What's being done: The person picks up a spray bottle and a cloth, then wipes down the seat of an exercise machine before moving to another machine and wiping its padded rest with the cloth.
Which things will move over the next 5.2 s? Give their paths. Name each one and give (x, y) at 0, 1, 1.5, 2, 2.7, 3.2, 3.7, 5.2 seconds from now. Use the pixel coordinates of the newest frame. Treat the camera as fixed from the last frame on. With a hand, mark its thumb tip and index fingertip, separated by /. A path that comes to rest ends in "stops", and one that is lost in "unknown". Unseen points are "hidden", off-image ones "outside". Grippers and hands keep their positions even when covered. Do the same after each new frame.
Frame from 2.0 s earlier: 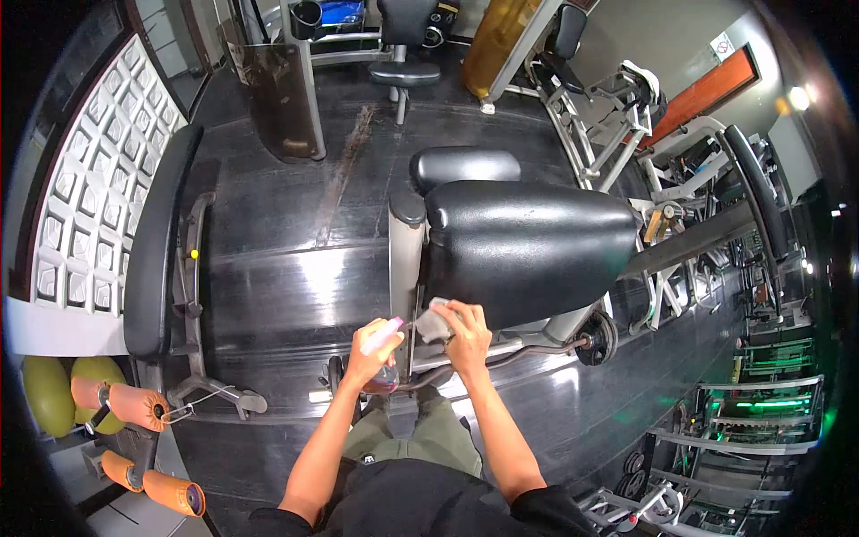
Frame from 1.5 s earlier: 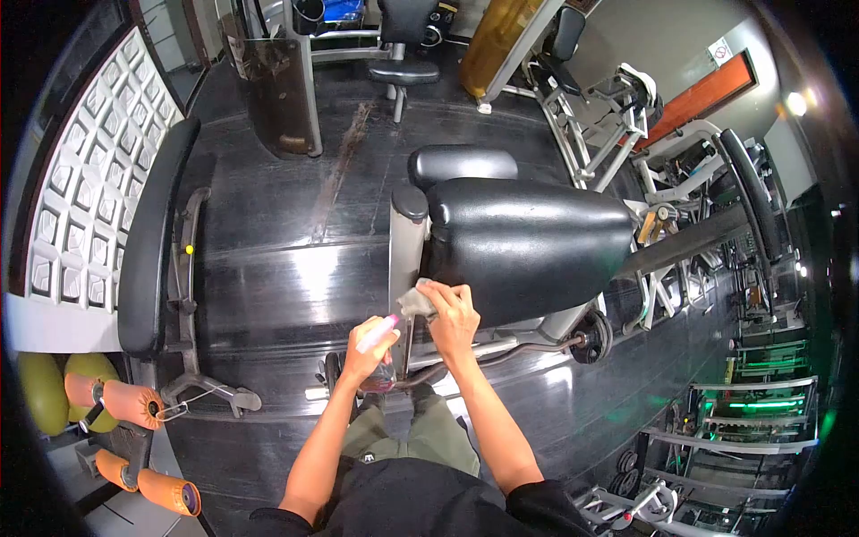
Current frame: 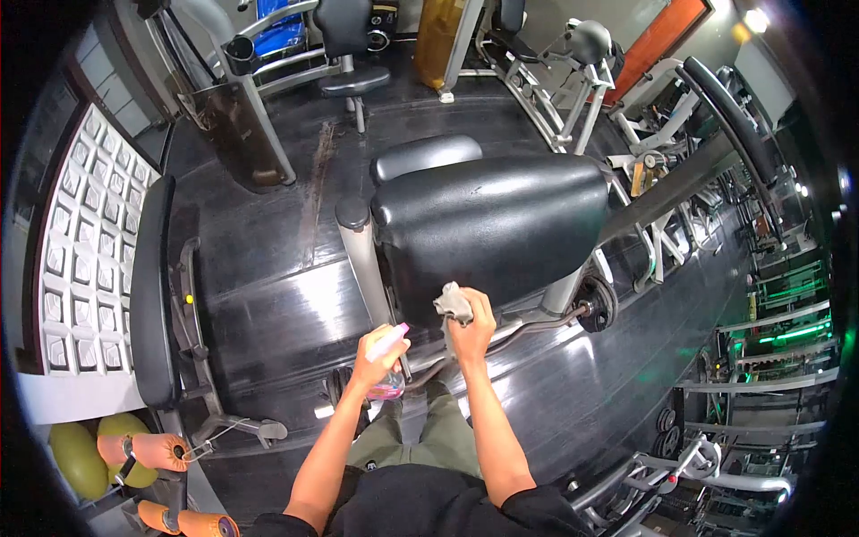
pink and clear spray bottle: (388, 362) (403, 358) (425, 351) (434, 353) (465, 349) (494, 335) (502, 306) (509, 294)
grey cloth: (452, 305) (484, 294) (507, 292) (504, 289) (498, 305) (521, 304) (550, 269) (555, 269)
left hand: (408, 343)/(402, 350) (425, 336)/(417, 341) (448, 330)/(440, 336) (454, 333)/(444, 340) (482, 328)/(475, 333) (510, 314)/(503, 321) (518, 283)/(512, 285) (523, 278)/(518, 283)
right hand: (454, 313)/(460, 292) (478, 297)/(489, 282) (504, 297)/(513, 283) (503, 297)/(513, 279) (500, 313)/(501, 294) (525, 307)/(531, 289) (543, 277)/(555, 261) (551, 278)/(562, 262)

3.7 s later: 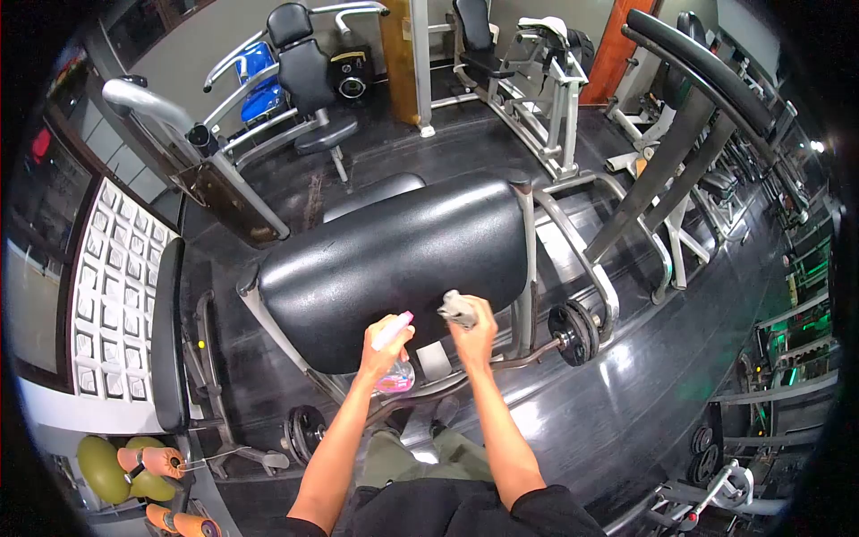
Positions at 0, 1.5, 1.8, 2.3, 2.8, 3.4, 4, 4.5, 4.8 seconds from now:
pink and clear spray bottle: (393, 354) (397, 342) (431, 337) (456, 323) (470, 315) stops
grey cloth: (456, 310) (471, 309) (488, 306) (505, 293) (510, 298) (530, 278) (531, 285) (525, 295) (500, 309)
left hand: (411, 330)/(408, 332) (414, 324)/(410, 330) (451, 320)/(447, 323) (478, 307)/(475, 310) (489, 301)/(486, 302) stops
right hand: (450, 320)/(459, 301) (470, 318)/(477, 300) (483, 318)/(490, 295) (502, 302)/(513, 282) (507, 305)/(516, 287) (529, 279)/(531, 269) (524, 283)/(527, 281) (522, 295)/(530, 285) (496, 317)/(506, 298)

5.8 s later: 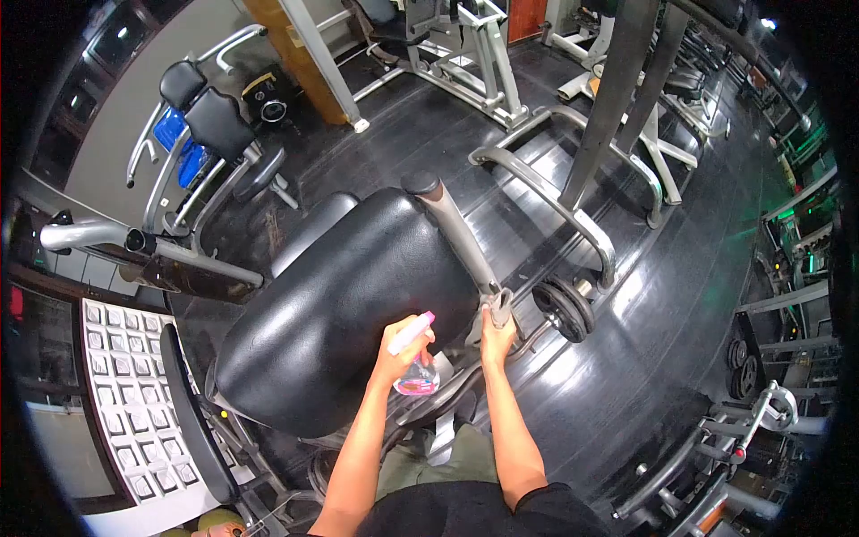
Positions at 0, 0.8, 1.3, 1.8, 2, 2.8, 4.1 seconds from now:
pink and clear spray bottle: (415, 354) (418, 361) (413, 389) (391, 402) (388, 402) (380, 420) (370, 432)
grey cloth: (497, 306) (470, 337) (486, 328) (469, 330) (457, 336) (440, 362) (430, 357)
left hand: (429, 335)/(430, 335) (437, 333)/(436, 338) (429, 353)/(426, 365) (403, 377)/(400, 383) (398, 377)/(395, 385) (389, 397)/(386, 403) (378, 410)/(375, 415)
right hand: (484, 306)/(491, 301) (462, 340)/(469, 326) (476, 325)/(485, 317) (462, 334)/(469, 319) (450, 340)/(459, 328) (442, 368)/(437, 351) (422, 364)/(429, 351)

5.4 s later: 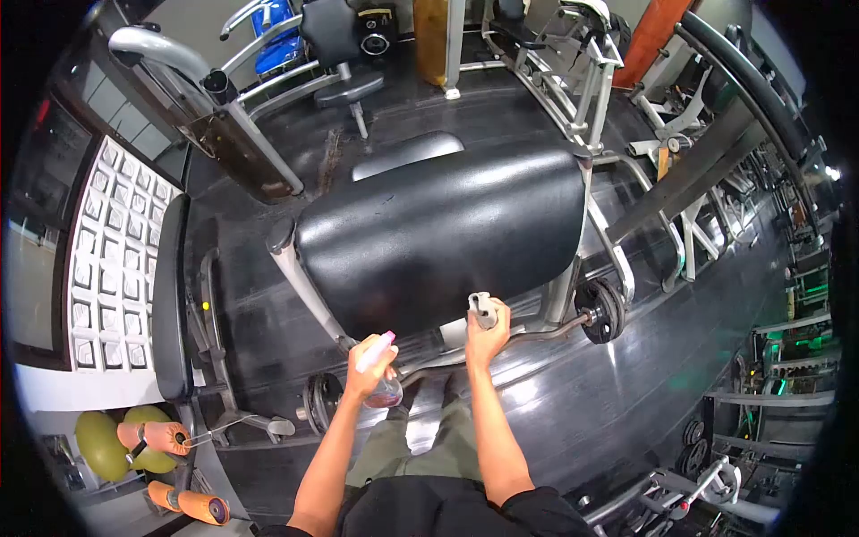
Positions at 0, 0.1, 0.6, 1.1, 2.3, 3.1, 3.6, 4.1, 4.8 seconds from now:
pink and clear spray bottle: (380, 372) (375, 374) (339, 380) (328, 381) (314, 374) (310, 377) (317, 374) (326, 376) (337, 376)
grey cloth: (482, 310) (458, 320) (419, 330) (389, 341) (373, 360) (392, 357) (365, 356) (394, 357) (420, 351)
left hand: (394, 350)/(391, 352) (390, 352)/(386, 356) (356, 362)/(351, 367) (342, 362)/(339, 365) (329, 355)/(325, 359) (324, 359)/(321, 362) (330, 357)/(327, 361) (342, 359)/(337, 363) (355, 361)/(349, 363)
right hand: (470, 310)/(484, 302) (448, 320)/(462, 312) (411, 332)/(424, 322) (381, 344)/(393, 332) (385, 367)/(372, 351) (391, 360)/(392, 345) (372, 340)/(367, 339) (401, 341)/(407, 339) (429, 332)/(444, 332)

